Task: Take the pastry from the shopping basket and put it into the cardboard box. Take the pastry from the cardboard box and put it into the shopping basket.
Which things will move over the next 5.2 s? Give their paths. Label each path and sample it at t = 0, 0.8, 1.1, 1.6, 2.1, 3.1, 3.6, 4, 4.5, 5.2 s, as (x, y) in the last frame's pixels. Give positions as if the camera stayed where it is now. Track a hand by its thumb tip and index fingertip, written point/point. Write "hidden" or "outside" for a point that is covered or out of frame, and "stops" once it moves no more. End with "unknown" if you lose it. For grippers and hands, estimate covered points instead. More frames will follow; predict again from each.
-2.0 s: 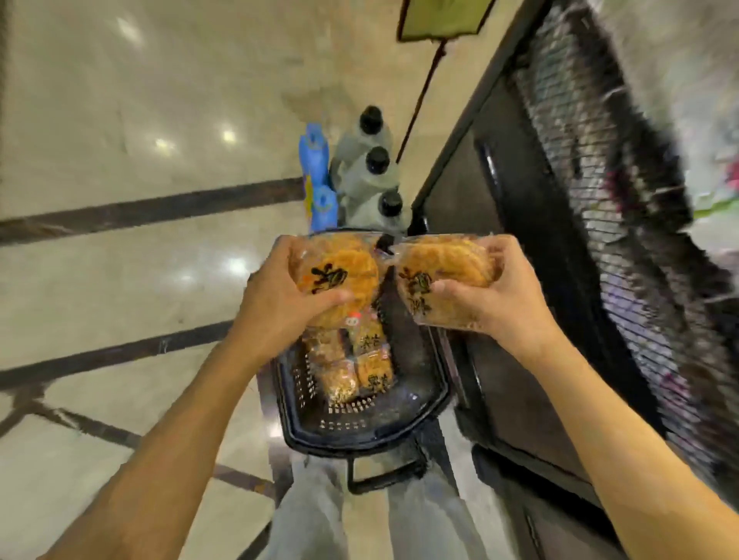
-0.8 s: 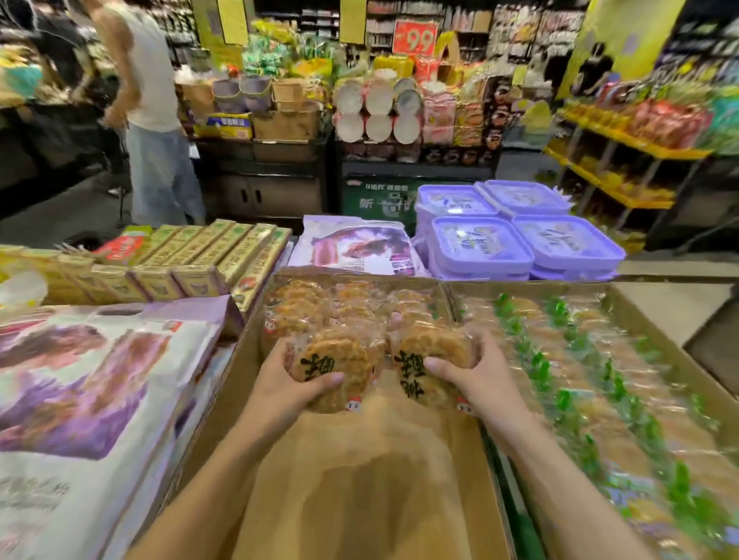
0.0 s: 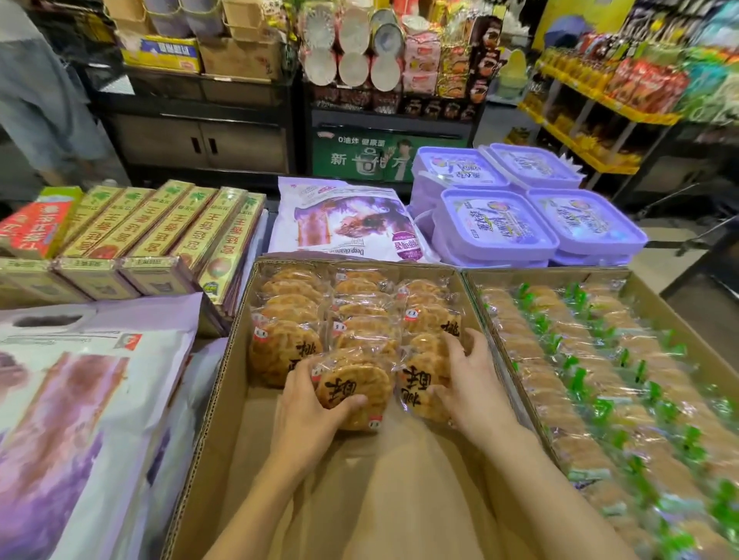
wrapped round pastry: (354, 390) (370, 399) (376, 395) (379, 399) (388, 400) (384, 404) (374, 406) stops
wrapped round pastry: (430, 379) (425, 361) (426, 357) (428, 357) (428, 360) (425, 362) (430, 354) stops
left hand: (369, 394)/(325, 355) (380, 405)/(321, 355) (389, 411)/(328, 358) (388, 415)/(323, 356) (360, 423)/(369, 347) (350, 414)/(366, 347) (356, 400)/(379, 354) outside/(109, 530) unknown
right hand: (430, 386)/(446, 324) (446, 381)/(432, 321) (456, 367)/(423, 310) (459, 364)/(428, 311) (450, 381)/(430, 323) (448, 382)/(429, 324) (436, 397)/(434, 330) (260, 507)/(277, 425) unknown

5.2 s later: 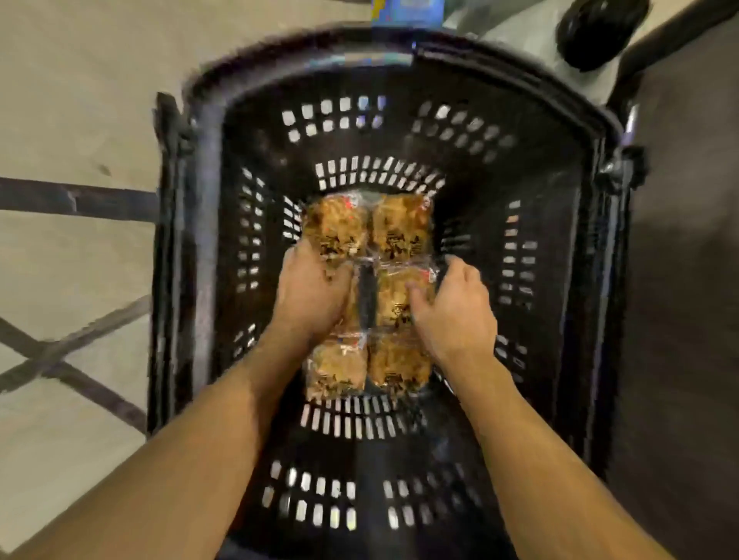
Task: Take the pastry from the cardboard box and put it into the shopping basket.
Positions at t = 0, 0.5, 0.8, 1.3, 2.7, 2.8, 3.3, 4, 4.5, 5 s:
left hand: (347, 262)/(326, 245) (353, 228)/(310, 223) (348, 230)/(314, 224) unknown
right hand: (412, 278)/(451, 254) (402, 220)/(434, 216) (395, 224)/(426, 210) unknown

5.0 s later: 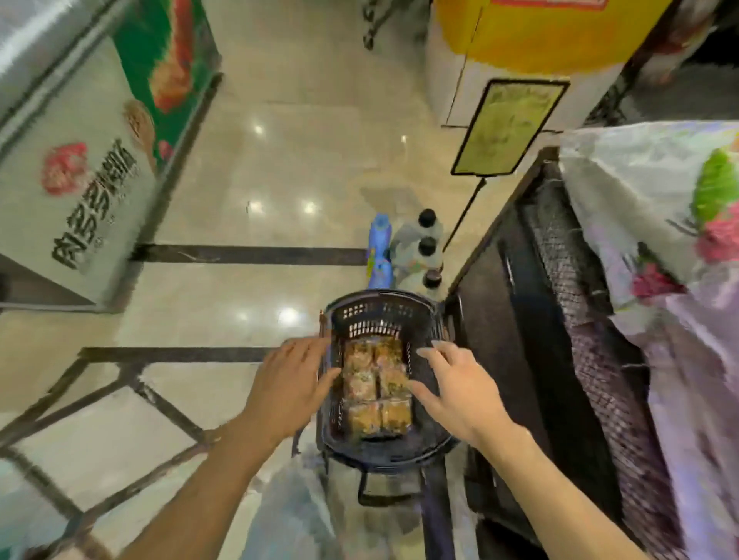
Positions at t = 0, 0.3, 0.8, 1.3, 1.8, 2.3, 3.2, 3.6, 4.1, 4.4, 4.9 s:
wrapped round pastry: (360, 386) (360, 386) (361, 380) (362, 374) (385, 294) (614, 273) outside outside outside outside outside
wrapped round pastry: (393, 382) (393, 382) (391, 377) (389, 374) (435, 313) outside hidden hidden hidden hidden hidden
left hand: (338, 366)/(327, 346) (363, 358)/(357, 348) (364, 389)/(348, 381) (368, 380)/(357, 375) (380, 303)/(380, 292) (585, 278)/(578, 239) outside outside outside outside outside
right hand: (412, 377)/(418, 348) (398, 354)/(411, 342) (388, 383)/(407, 372) (386, 378)/(394, 374) (434, 323)/(439, 310) outside unknown

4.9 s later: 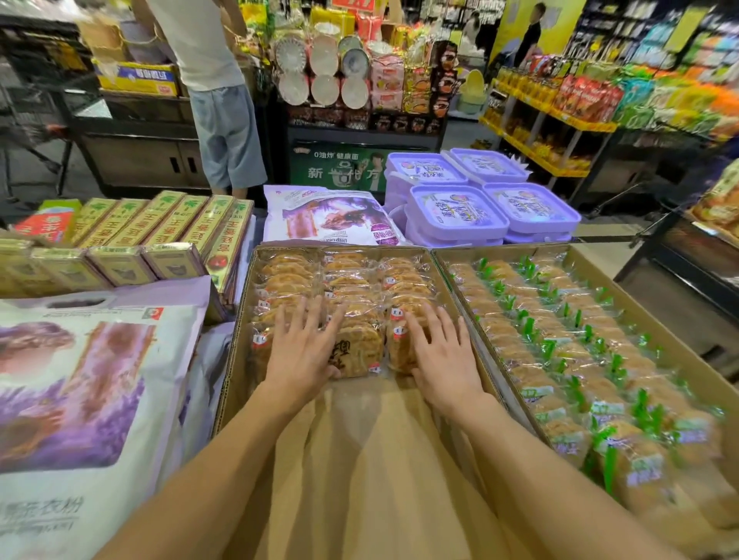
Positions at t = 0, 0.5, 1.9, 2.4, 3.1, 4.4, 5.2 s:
wrapped round pastry: (412, 341) (412, 322) (412, 322) (412, 322) (412, 322) (412, 322) hidden
wrapped round pastry: hidden hidden outside outside hidden (299, 356) (283, 357)
wrapped round pastry: hidden hidden outside outside hidden (414, 347) (412, 356)
left hand: (345, 366)/(341, 295) outside outside outside unknown
right hand: (418, 361)/(412, 304) outside/(188, 549) outside outside unknown

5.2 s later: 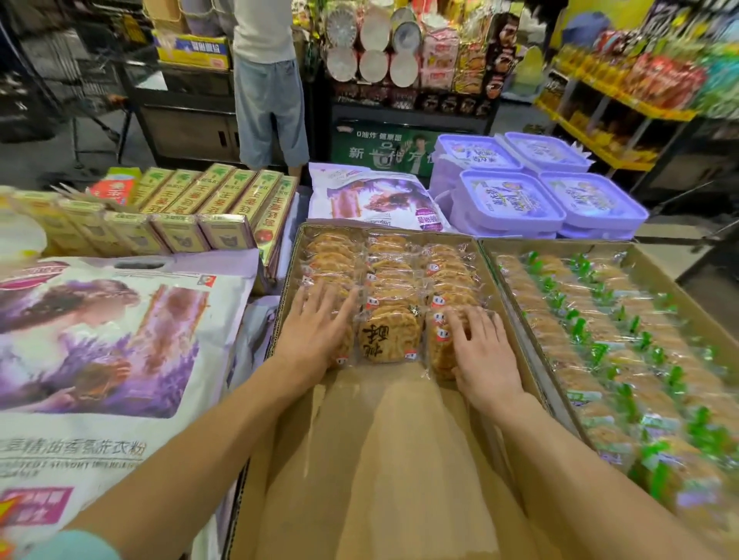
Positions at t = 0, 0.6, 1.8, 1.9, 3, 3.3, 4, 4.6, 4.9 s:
wrapped round pastry: (453, 346) hidden hidden hidden hidden hidden hidden hidden (467, 340)
wrapped round pastry: hidden hidden outside outside outside outside hidden (382, 384) (355, 361)
wrapped round pastry: hidden hidden outside outside outside outside hidden (507, 394) (471, 369)
left hand: (328, 339)/(355, 279) outside outside outside outside outside unknown
right hand: (464, 362)/(455, 301) outside outside outside outside outside outside (501, 394)/(514, 374) (461, 374)/(470, 357)

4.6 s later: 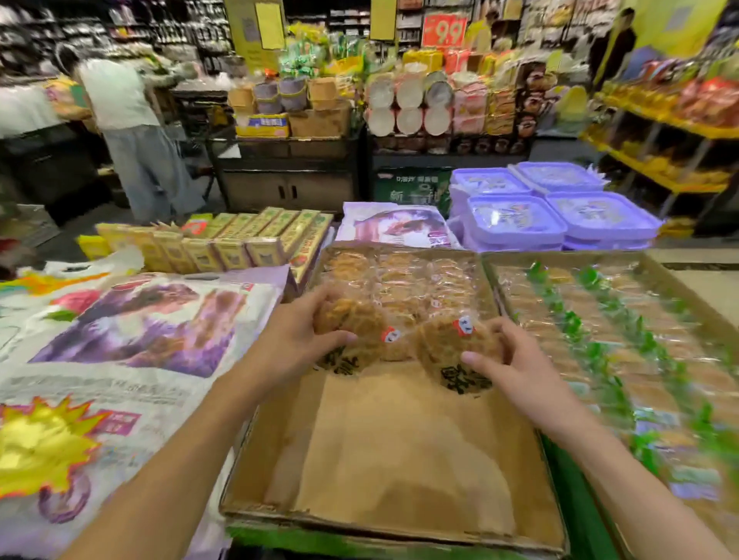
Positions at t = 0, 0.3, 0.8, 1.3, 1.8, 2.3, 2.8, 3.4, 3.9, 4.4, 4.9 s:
wrapped round pastry: (353, 335) (356, 343) (340, 337) (339, 340) (338, 343) hidden hidden hidden hidden hidden hidden
wrapped round pastry: (456, 350) (448, 353) (389, 342) (392, 337) stops
wrapped round pastry: outside outside outside outside outside outside outside outside outside outside (138, 371)
wrapped round pastry: outside outside outside outside outside outside outside outside outside outside (275, 358)
left hand: (356, 338)/(346, 307) (355, 351)/(365, 322) (316, 357)/(334, 322) (332, 335)/(355, 308) (319, 396)/(311, 340) outside outside outside outside outside (148, 368)/(132, 345)
right hand: (460, 356)/(471, 340) (447, 358)/(456, 344) (392, 340)/(398, 321) (402, 367)/(389, 310) (368, 382)/(364, 337) outside outside outside outside outside (269, 362)/(312, 325)

